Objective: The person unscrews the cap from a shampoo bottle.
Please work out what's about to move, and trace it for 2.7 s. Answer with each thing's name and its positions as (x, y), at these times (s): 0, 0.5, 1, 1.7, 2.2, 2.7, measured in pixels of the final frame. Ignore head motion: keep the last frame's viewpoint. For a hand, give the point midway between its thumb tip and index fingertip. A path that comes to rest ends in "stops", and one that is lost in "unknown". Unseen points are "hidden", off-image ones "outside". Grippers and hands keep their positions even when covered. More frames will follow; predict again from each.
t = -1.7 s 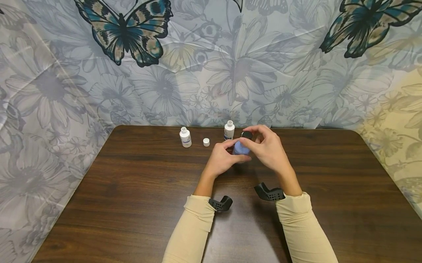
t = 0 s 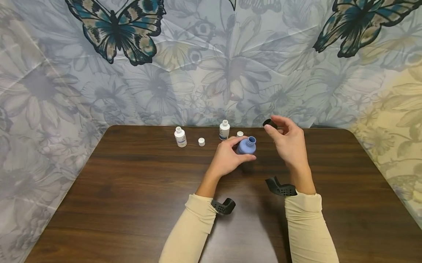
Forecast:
blue shampoo bottle: (246, 148) (257, 133) (259, 133) (265, 129) stops
black bottle cap: (270, 124) (280, 125) (282, 134) stops
left hand: (259, 148) (269, 133) (270, 132) (275, 128) stops
right hand: (273, 121) (284, 122) (286, 131) (287, 133) stops

